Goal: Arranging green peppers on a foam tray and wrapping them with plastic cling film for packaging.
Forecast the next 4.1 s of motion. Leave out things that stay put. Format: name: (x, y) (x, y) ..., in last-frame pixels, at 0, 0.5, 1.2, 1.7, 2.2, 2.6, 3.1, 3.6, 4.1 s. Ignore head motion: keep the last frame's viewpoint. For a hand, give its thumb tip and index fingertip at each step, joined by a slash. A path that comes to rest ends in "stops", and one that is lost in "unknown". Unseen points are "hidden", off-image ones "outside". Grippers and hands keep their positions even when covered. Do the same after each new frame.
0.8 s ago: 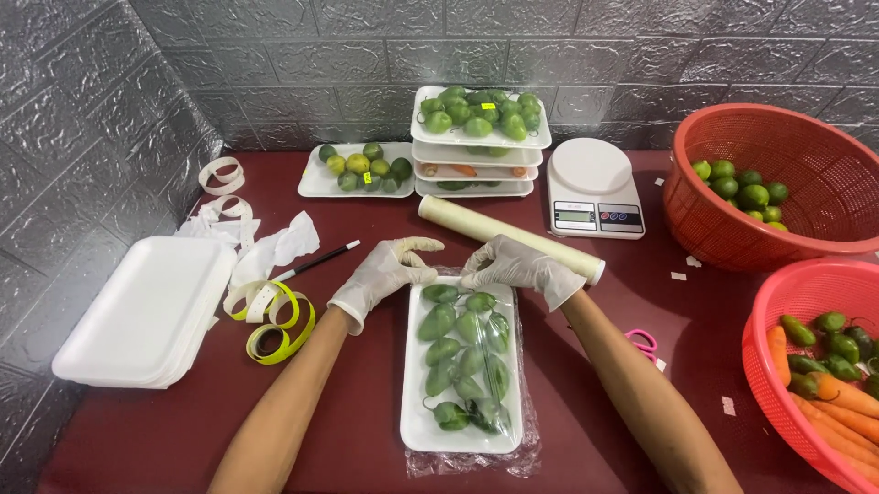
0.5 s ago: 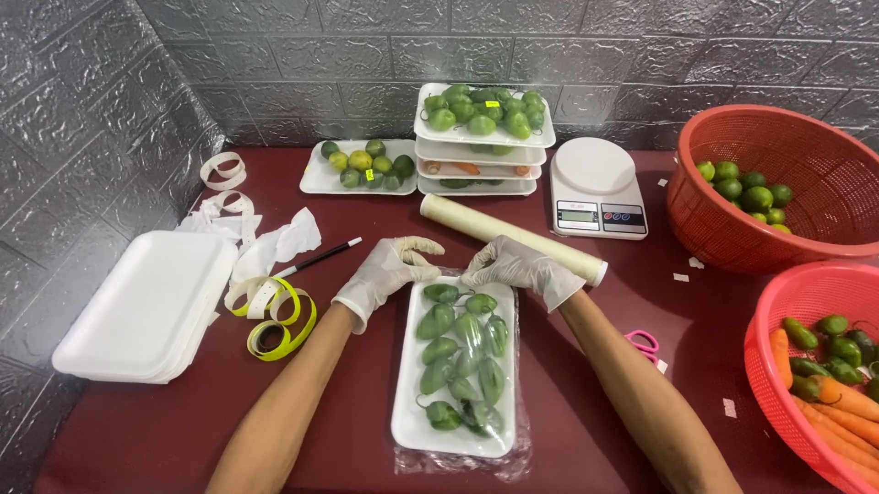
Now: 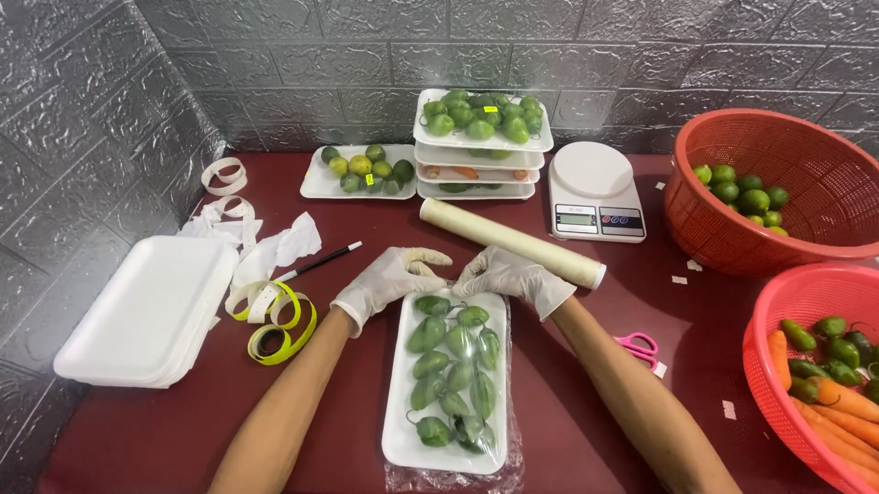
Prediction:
foam tray of green peppers in cling film: (449, 379) (448, 373) (449, 370) (453, 374) (454, 364) (451, 367) (454, 343) (399, 316) (405, 313)
left hand: (444, 290)/(446, 261) (439, 284)/(439, 258) (443, 277)/(437, 260) (422, 316)/(420, 274) (456, 277)/(446, 256) (448, 274)/(445, 250) (439, 285)/(438, 282) (422, 262)/(423, 263) (428, 254)/(425, 238)
right hand: (455, 296)/(458, 293) (465, 283)/(468, 282) (484, 295)/(485, 283) (468, 285)/(467, 279) (457, 288)/(459, 271) (455, 280)/(455, 273) (461, 255)/(464, 254) (460, 268)/(458, 265) (458, 270)/(460, 268)

